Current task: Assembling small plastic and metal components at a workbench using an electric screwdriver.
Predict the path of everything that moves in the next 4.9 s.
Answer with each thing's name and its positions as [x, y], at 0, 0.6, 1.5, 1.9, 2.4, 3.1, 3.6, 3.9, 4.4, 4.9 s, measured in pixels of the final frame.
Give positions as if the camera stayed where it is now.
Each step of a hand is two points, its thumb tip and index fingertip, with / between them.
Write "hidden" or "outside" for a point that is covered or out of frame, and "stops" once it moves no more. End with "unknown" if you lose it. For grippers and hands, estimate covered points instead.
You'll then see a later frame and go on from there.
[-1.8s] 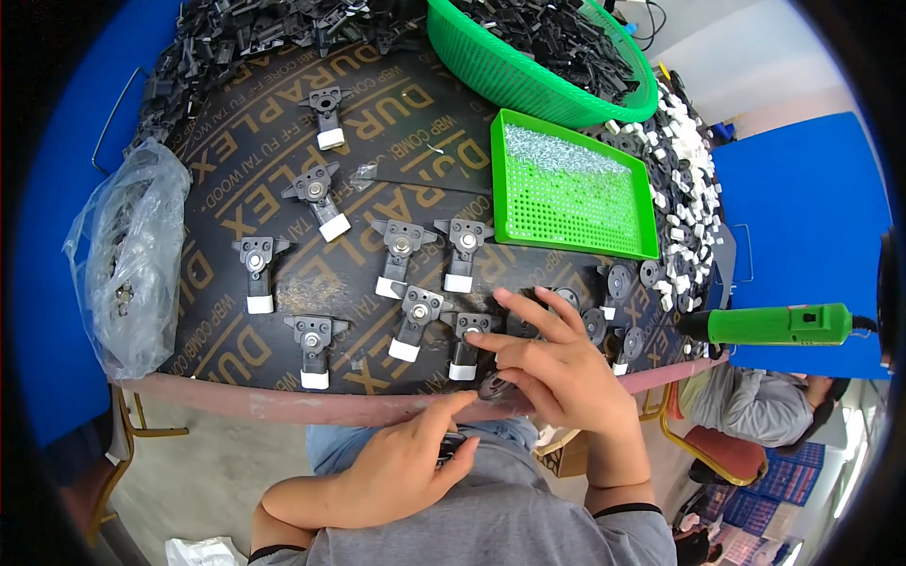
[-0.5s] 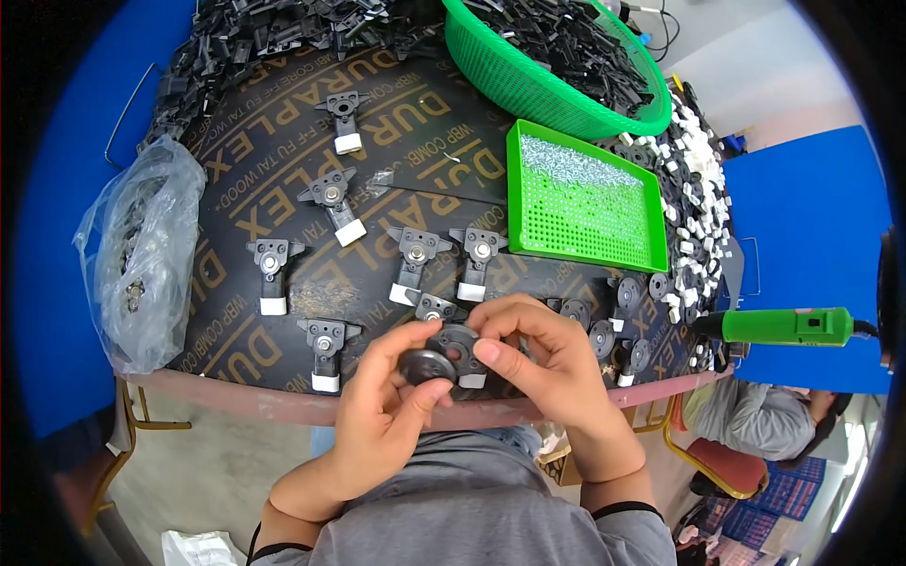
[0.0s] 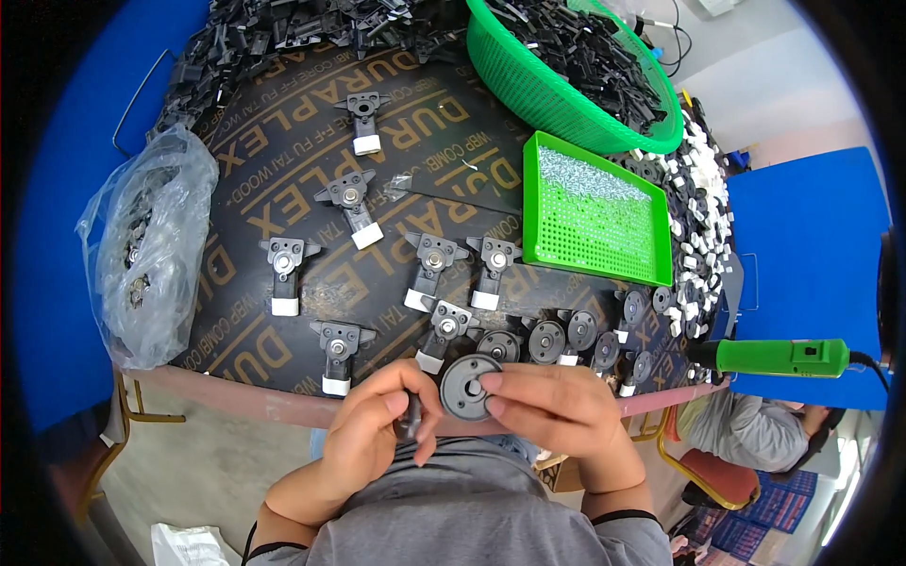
black plastic disc: [471, 386] [464, 342] [446, 327] stops
black plastic disc: [411, 416] [413, 424] [418, 377] [447, 383] [496, 350] [500, 261] stops
black plastic disc: hidden hidden hidden hidden hidden hidden hidden hidden [692, 270] [603, 416]
black plastic disc: hidden hidden hidden hidden hidden hidden hidden hidden [691, 270] [597, 421]
left hand: [393, 387]/[438, 399] [455, 414]/[434, 377] [431, 405]/[402, 356] [436, 394]/[431, 367] [460, 399]/[442, 343] [436, 385]/[439, 371] [414, 378]/[422, 372] [404, 368]/[410, 358] [409, 366]/[416, 358] [544, 403]/[566, 357]
right hand: [498, 406]/[498, 406] [462, 380]/[470, 324] [464, 362]/[473, 314] [477, 395]/[470, 378] [481, 376]/[508, 342] [493, 292]/[505, 238] [762, 323]/[777, 315] [652, 296]/[665, 250] [685, 274]/[697, 258] [577, 453]/[601, 427]

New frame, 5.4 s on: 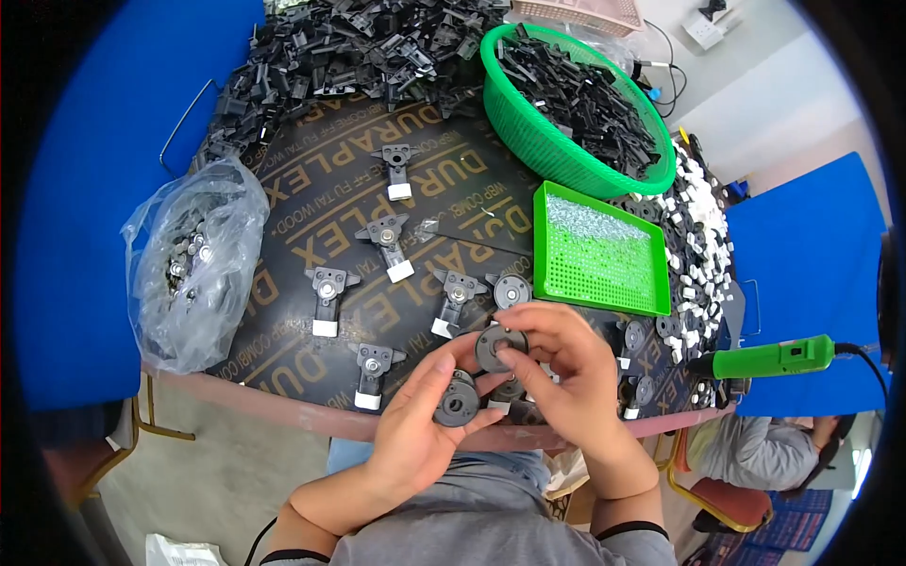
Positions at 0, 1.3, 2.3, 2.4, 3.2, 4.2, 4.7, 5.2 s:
black plastic disc: [500, 348] [471, 290] [454, 286] stops
black plastic disc: [456, 403] [455, 434] [428, 406] [429, 410] [376, 388] [382, 365] hidden hidden
black plastic disc: [460, 389] [454, 436] [420, 413] [421, 416] [333, 416] [297, 368] [328, 356] [339, 356]
black plastic disc: [460, 392] [454, 437] [417, 415] [418, 418] [330, 418] [296, 370] [316, 380] [304, 363]
left hand: [442, 356]/[476, 339] [454, 397]/[466, 412] [450, 429]/[437, 367] [448, 434]/[434, 371] [357, 402]/[348, 391] [323, 387]/[304, 322] [356, 379]/[323, 337] [334, 346]/[322, 349]
right hand: [509, 359]/[505, 321] [479, 318]/[478, 265] [443, 439]/[412, 389] [446, 442]/[413, 395] [389, 420]/[368, 365] [387, 396]/[390, 335] [343, 376]/[338, 341] [359, 381]/[323, 320]

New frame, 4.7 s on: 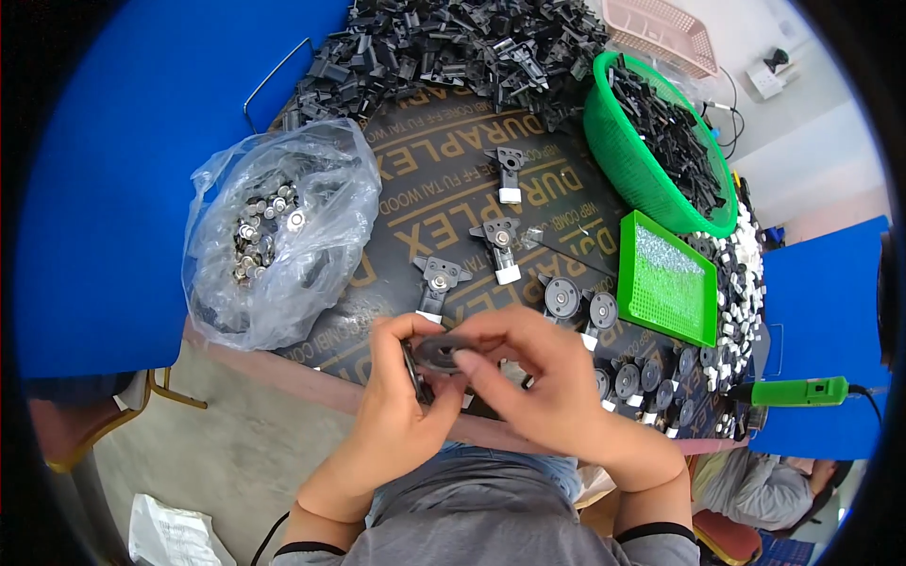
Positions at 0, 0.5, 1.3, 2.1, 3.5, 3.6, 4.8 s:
black plastic disc: [444, 351] [449, 351] [439, 279] stops
black plastic disc: [415, 374] [400, 353] [405, 307] [478, 325] [503, 240] stops
black bracket with white tip: [510, 171] [510, 171] [510, 171] [510, 171] [510, 171] [510, 171] [600, 381]
left hand: [456, 375]/[430, 329] [438, 341]/[422, 341] [409, 318]/[379, 263] [454, 331]/[425, 276] [416, 312]/[410, 292] [416, 312]/[410, 292] [423, 327]/[413, 294]
right hand: [459, 373]/[458, 336] [460, 378]/[445, 314] [445, 317]/[435, 274] [484, 361]/[469, 297] [517, 268]/[486, 221] [519, 268]/[488, 223] [580, 388]/[599, 337]

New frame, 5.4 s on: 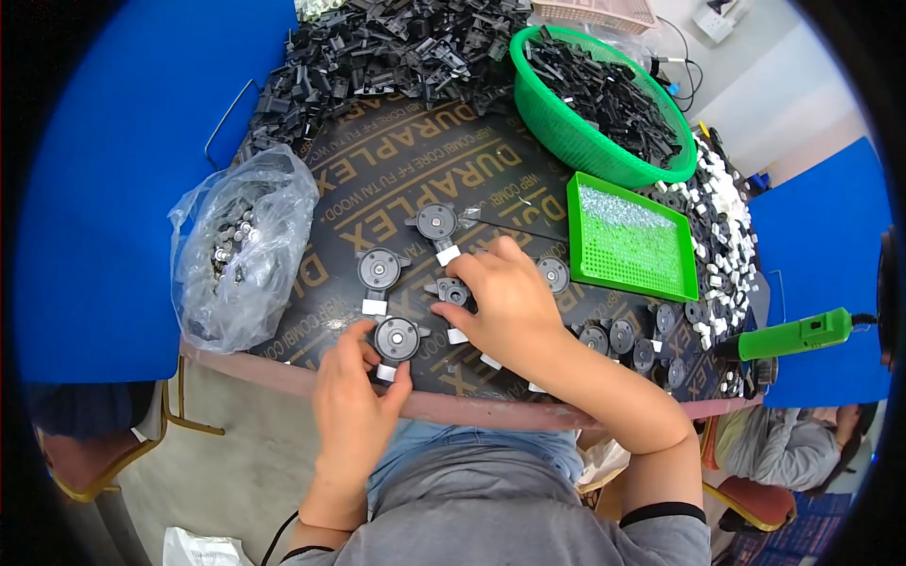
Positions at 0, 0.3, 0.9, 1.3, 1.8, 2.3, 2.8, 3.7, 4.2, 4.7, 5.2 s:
small metal bearing: hidden hidden hidden hidden hidden hidden hidden [172, 233] [427, 281] [456, 304] [456, 304]
left hand: [404, 371]/[372, 324] [256, 301]/[245, 276] [244, 243]/[247, 232] [212, 235]/[211, 235] [226, 250]/[229, 238] [224, 248]/[225, 239] [230, 237]/[228, 231] [167, 236]/[167, 228] [386, 290]/[381, 281] [441, 325]/[447, 311] [446, 322]/[444, 307]
right hand: [448, 309]/[454, 274] [451, 310]/[467, 277] [580, 276]/[590, 264] [766, 424]/[762, 412] [682, 319]/[698, 303] [728, 314]/[738, 310] [733, 314]/[739, 311] [732, 319]/[736, 312] [734, 321]/[739, 313] [742, 324]/[748, 315] [801, 396]/[805, 399]

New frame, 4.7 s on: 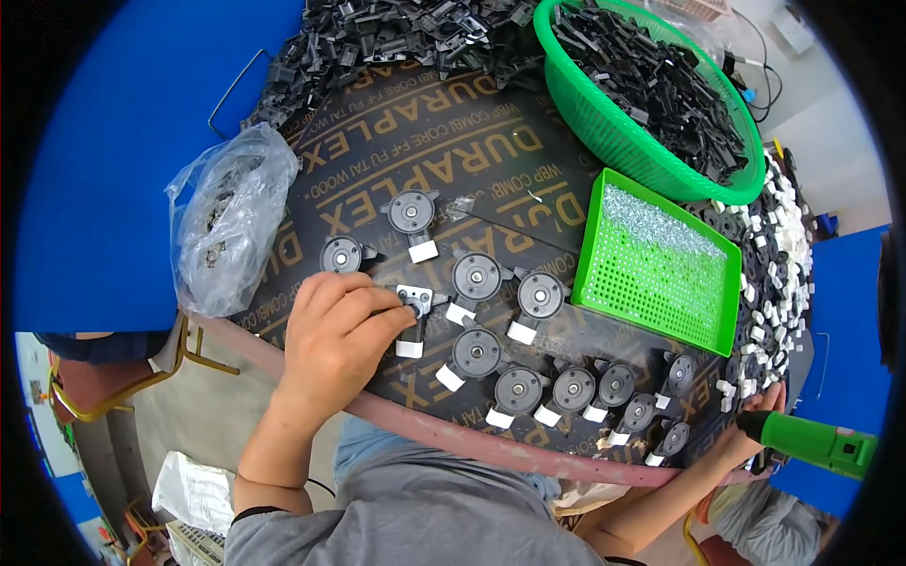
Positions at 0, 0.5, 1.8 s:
black plastic disc: hidden [778, 502] [404, 383]
left hand: [399, 327]/[402, 316] [405, 325]/[402, 310] [397, 377]/[393, 326]
right hand: [772, 390]/[782, 380] [801, 501]/[805, 502] [435, 398]/[386, 348]

